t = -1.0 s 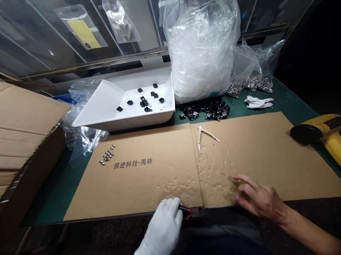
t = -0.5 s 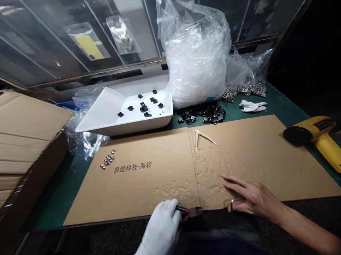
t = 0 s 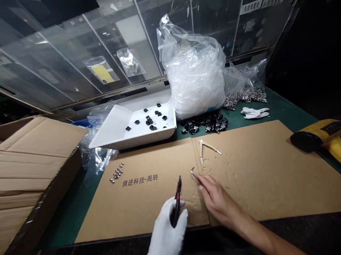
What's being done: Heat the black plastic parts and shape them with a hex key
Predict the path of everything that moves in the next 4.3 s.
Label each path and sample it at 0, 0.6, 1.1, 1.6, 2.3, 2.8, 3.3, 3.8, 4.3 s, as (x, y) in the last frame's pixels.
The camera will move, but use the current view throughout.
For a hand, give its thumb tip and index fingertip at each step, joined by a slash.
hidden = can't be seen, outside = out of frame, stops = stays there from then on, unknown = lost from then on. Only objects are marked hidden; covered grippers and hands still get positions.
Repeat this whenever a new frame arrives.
red and black handled pliers: (177, 198) (220, 186) (244, 163) (237, 130) (236, 128) outside outside outside (256, 162)
metal hex key: (195, 176) (192, 178) (197, 165) (192, 168) (192, 167) hidden hidden hidden hidden
yellow heat gun: (322, 135) (322, 135) (322, 135) (322, 135) (322, 135) (322, 135) (309, 121) (267, 125) (182, 179)
small black plastic part: hidden hidden hidden hidden hidden outside outside outside (244, 148)
left hand: (183, 209)/(182, 203) (220, 208)/(216, 201) (197, 174)/(196, 181) (189, 177)/(190, 185) (189, 176)/(190, 182) (318, 161)/(313, 163) (338, 130)/(328, 134) (306, 151)/(283, 147) (214, 145)/(212, 141)
right hand: (202, 188)/(194, 177) (224, 185)/(211, 189) (250, 163)/(235, 168) (237, 133)/(237, 125) (236, 133)/(236, 129) outside outside outside (254, 165)/(255, 156)

